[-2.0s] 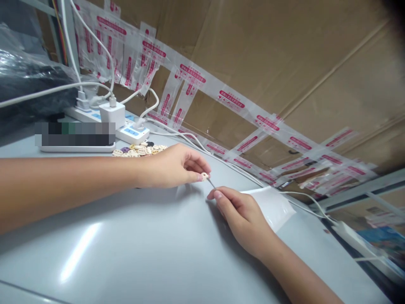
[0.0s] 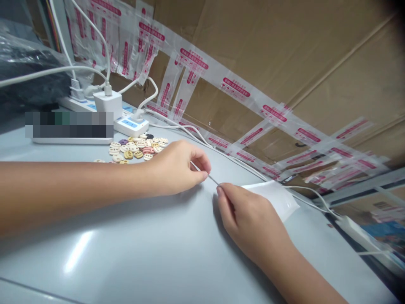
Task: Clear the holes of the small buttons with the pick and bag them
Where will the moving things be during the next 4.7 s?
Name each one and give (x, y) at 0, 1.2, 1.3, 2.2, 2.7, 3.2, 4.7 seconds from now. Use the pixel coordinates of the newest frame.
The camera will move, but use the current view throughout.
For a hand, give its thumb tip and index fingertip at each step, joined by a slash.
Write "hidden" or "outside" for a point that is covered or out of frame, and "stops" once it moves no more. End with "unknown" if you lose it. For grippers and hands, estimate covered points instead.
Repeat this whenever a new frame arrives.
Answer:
red-handled metal pick: (214, 181) (220, 177) (218, 178) (213, 184) (213, 186) (225, 179) hidden
small cream button: (208, 175) (212, 168) (210, 167) (207, 173) (207, 178) (206, 172) (209, 171)
left hand: (204, 179)/(208, 176) (214, 170)/(215, 169) (215, 169)/(215, 169) (213, 179)/(212, 176) (209, 179)/(209, 182) (210, 180)/(212, 175) (213, 174)/(213, 175)
right hand: (222, 194)/(227, 209) (221, 184)/(215, 200) (219, 186)/(215, 202) (213, 192)/(219, 211) (217, 198)/(221, 209) (217, 187)/(224, 205) unknown

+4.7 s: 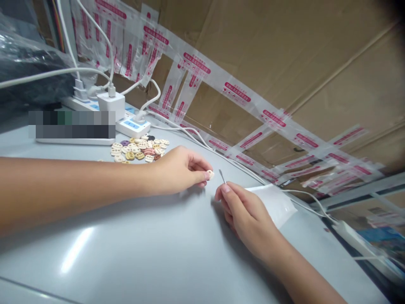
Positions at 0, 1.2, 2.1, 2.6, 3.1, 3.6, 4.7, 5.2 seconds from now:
red-handled metal pick: hidden (217, 192) (232, 185) (224, 192) (237, 186) (235, 188) stops
small cream button: (210, 173) (211, 183) hidden hidden (197, 181) (196, 180) (196, 180) hidden
left hand: (214, 177)/(213, 177) (210, 186)/(214, 189) (205, 184)/(207, 186) (200, 181)/(194, 192) (197, 173)/(196, 180) (177, 174)/(174, 177) (186, 180)/(183, 182) (183, 183)/(194, 187)

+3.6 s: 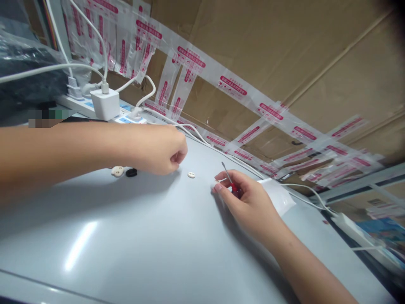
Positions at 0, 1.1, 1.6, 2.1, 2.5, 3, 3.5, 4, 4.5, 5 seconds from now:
left hand: (173, 169)/(170, 172) (181, 175)/(179, 177) (178, 178)/(190, 182) (197, 187)/(209, 176) (202, 187)/(212, 176) (207, 189)/(218, 174) (205, 187)/(216, 171) (208, 188)/(218, 173) (200, 183)/(207, 176) (191, 205)/(197, 216)
right hand: (216, 185)/(216, 183) (215, 184)/(214, 181) (211, 184)/(209, 183) (208, 183)/(208, 193) (205, 186)/(204, 197) (206, 185)/(205, 195) (208, 185)/(208, 195) (206, 186)/(206, 198) (210, 181)/(211, 191) (215, 176)/(218, 188)

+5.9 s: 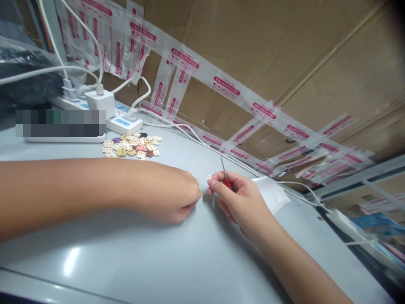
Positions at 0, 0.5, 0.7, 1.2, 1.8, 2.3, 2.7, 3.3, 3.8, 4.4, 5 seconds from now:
small cream button: hidden hidden hidden hidden hidden hidden hidden hidden (192, 172) (203, 171) (205, 173)

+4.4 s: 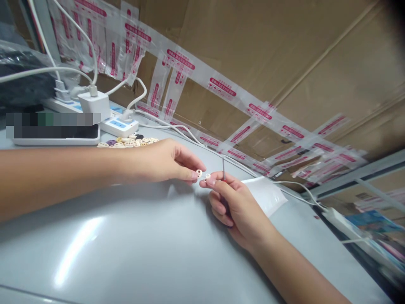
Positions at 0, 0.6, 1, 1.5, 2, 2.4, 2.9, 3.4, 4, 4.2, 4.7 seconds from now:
small cream button: (199, 173) (201, 175) (202, 177) (203, 180) (202, 179) (205, 178) (206, 177) (212, 176) (211, 179) (209, 180) (207, 180)
left hand: (199, 178)/(203, 176) (203, 180)/(202, 177) (203, 182)/(204, 180) (207, 185)/(206, 183) (205, 184)/(207, 180) (203, 178)/(212, 185) (203, 174)/(211, 182) (207, 179)/(220, 184) (206, 179)/(221, 188) (205, 181)/(216, 191) (202, 180)/(216, 192)
right hand: (205, 180)/(209, 184) (205, 182)/(207, 186) (204, 183)/(205, 187) (202, 179)/(203, 189) (202, 179)/(201, 188) (200, 183)/(198, 191) (199, 181)/(200, 192) (203, 180)/(196, 189) (202, 184)/(206, 194) stops

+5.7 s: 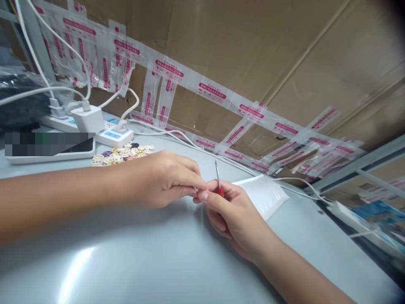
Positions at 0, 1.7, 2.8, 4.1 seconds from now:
red-handled metal pick: (220, 185) (245, 200) (302, 169) (225, 163)
small white plastic bag: (265, 194) (242, 193) (277, 187) (234, 218)
right hand: (197, 191)/(198, 200) (237, 206)/(246, 218) (294, 181)/(294, 182) (223, 167)/(225, 179)

